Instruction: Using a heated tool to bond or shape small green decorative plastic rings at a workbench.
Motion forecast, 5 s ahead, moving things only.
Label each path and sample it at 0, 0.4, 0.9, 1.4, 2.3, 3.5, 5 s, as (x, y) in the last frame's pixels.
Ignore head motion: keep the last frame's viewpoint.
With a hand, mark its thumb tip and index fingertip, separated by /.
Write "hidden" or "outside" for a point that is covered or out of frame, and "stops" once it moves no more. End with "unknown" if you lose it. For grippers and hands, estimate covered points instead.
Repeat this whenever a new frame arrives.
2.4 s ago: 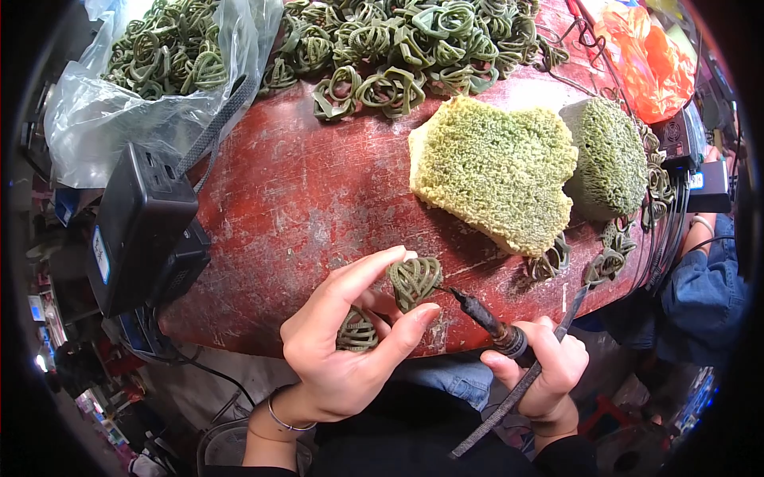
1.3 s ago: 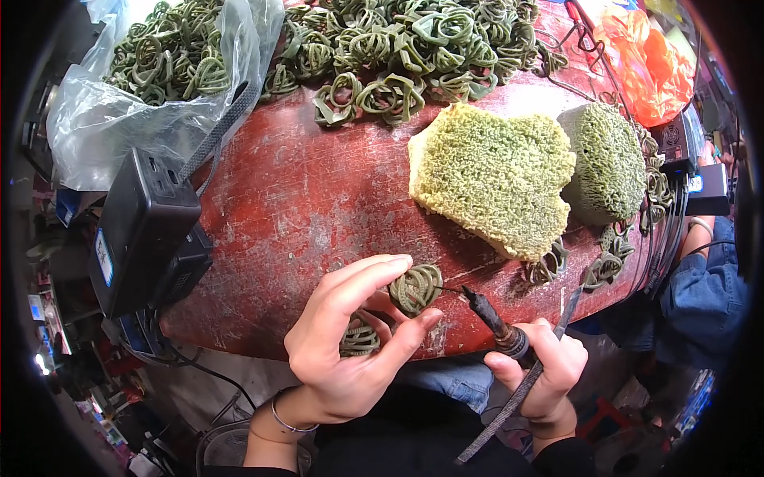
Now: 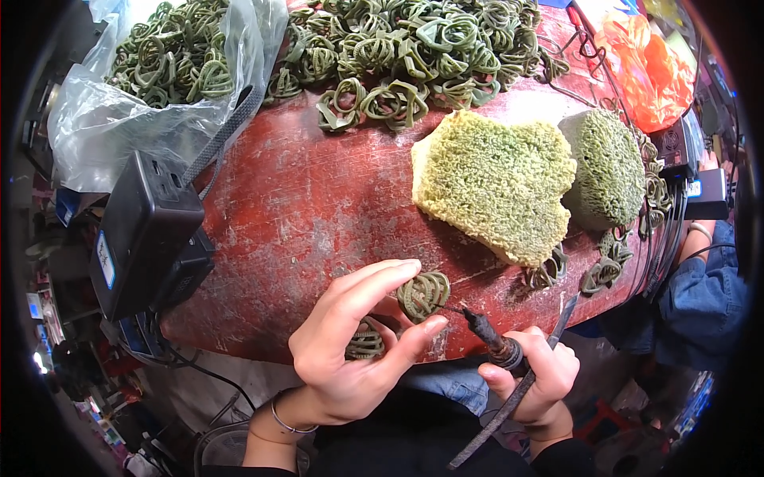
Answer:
black soldering iron: (495, 342) (490, 343) (489, 343) (492, 347) (505, 338) (551, 344) (597, 277)
long flat metal file: (521, 391) (517, 390) (517, 390) (518, 391) (523, 397) (527, 424) (561, 356)
green openwork plastic ring: (423, 296) (424, 297) (424, 298) (428, 299) (421, 311) (445, 373) hidden
green openwork plastic ring: (364, 342) (366, 340) (367, 338) (366, 341) (369, 349) (390, 396) hidden
green openwork plastic ring: (395, 104) (395, 104) (395, 104) (395, 104) (395, 104) (395, 104) (394, 147)
left hand: (430, 319)/(411, 264) (415, 320)/(402, 266) (419, 318)/(402, 262) (429, 319)/(418, 265) (440, 336)/(417, 277) (476, 413)/(451, 337) (365, 142)/(365, 123)
right hand: (466, 367)/(501, 341) (462, 367)/(499, 342) (462, 368)/(499, 343) (463, 370)/(499, 344) (466, 374)/(497, 341) (470, 368)/(484, 338) (569, 292)/(573, 278)

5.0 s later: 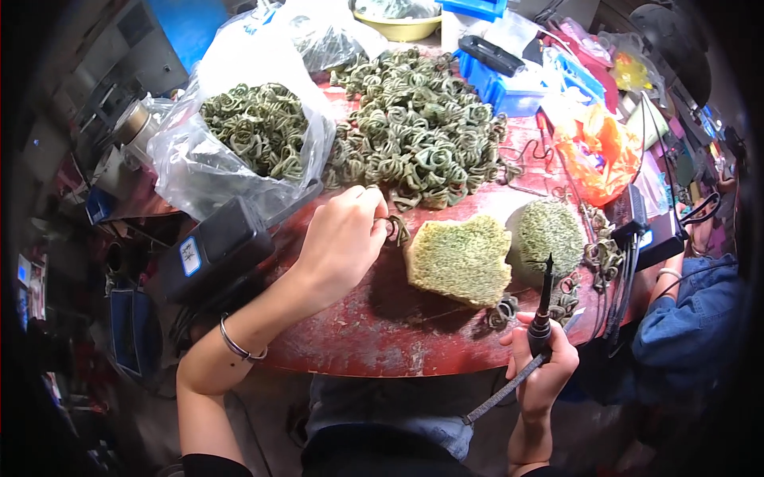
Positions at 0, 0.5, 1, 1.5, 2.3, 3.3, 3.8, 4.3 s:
black soldering iron: (542, 316) (497, 325) (476, 340) (485, 348) (483, 362) (491, 359) stops
long flat metal file: (519, 379) (485, 383) (469, 395) (461, 406) (480, 408) (481, 407) (478, 408) (506, 393)
green openwork plastic ring: hidden hidden (353, 329) (379, 367) (368, 357) (376, 361) (373, 367) (365, 362)
green openwork plastic ring: (395, 230) (375, 273) (384, 314) (435, 355) (413, 338) (423, 344) (425, 349) (416, 356)
left hand: (378, 225)/(378, 213) (361, 276)/(381, 254) (392, 332)/(384, 295) (423, 374)/(420, 348) (420, 368)/(409, 312) (422, 362)/(420, 320) (416, 357)/(427, 325) (408, 347)/(421, 327)
right hand: (519, 329)/(523, 319) (467, 341)/(476, 326) (446, 359)/(459, 337) (431, 374)/(448, 341) (442, 385)/(468, 362) (440, 382)/(463, 356) (434, 382)/(453, 352) (452, 396)/(445, 396)

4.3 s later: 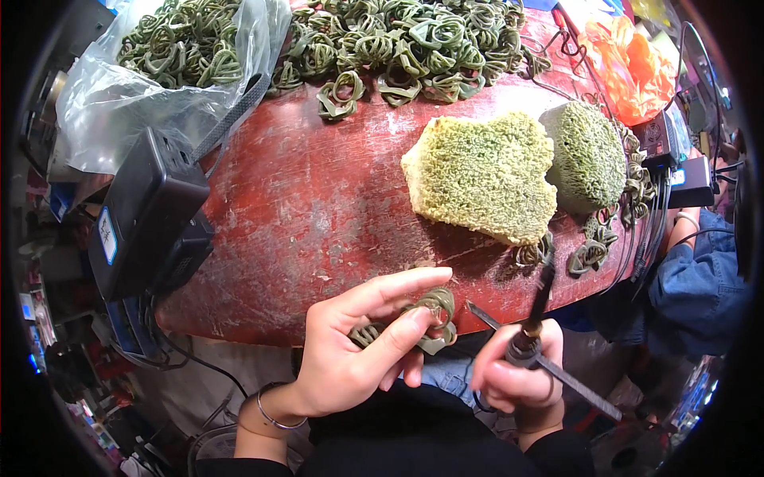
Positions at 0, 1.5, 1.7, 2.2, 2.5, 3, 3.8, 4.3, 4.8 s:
black soldering iron: (532, 327) (594, 380) (596, 367) (597, 384) (586, 377) (601, 367) (591, 340) (623, 352) (545, 289)
long flat metal file: (549, 366) (582, 359) (584, 351) (584, 364) (579, 358) (583, 349) (578, 306) (596, 332) (557, 363)
green openwork plastic ring: (365, 336) (399, 334) (399, 335) (403, 332) (398, 332) (405, 341) (418, 357) (402, 347) (363, 326)
green openwork plastic ring: (434, 318) (457, 348) (458, 349) (460, 345) (455, 348) (454, 353) (496, 330) (476, 317) (422, 303)
left hand: (424, 311)/(438, 276) (459, 329)/(485, 315) (459, 332)/(480, 323) (459, 330)/(483, 319) (455, 329)/(480, 319) (457, 333)/(487, 320) (474, 351)/(494, 297) (475, 358)/(472, 290) (440, 337)/(426, 262)
right hand: (482, 368)/(473, 369) (508, 359)/(496, 338) (515, 345)/(504, 325) (515, 352)/(501, 334) (513, 345)/(504, 323) (540, 343)/(520, 319) (506, 344)/(506, 329) (569, 327)/(567, 310) (513, 322)/(545, 298)

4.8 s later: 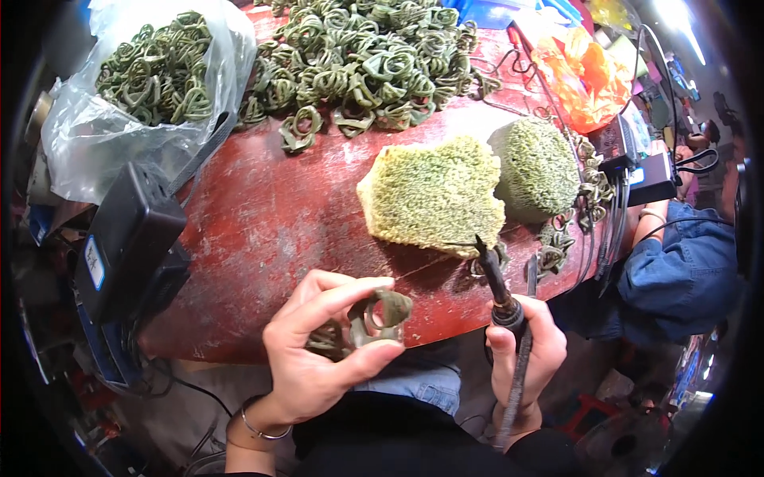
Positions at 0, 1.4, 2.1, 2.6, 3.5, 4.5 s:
black soldering iron: (501, 296) (462, 322) stops
long flat metal file: (522, 364) (492, 364) stops
green openwork plastic ring: (380, 317) (379, 287) hidden hidden (374, 286) (374, 286)
left hand: (400, 347)/(381, 279) (377, 314)/(365, 284) unknown
right hand: (473, 329)/(502, 304) (438, 347)/(474, 321) (438, 347)/(474, 319) unknown

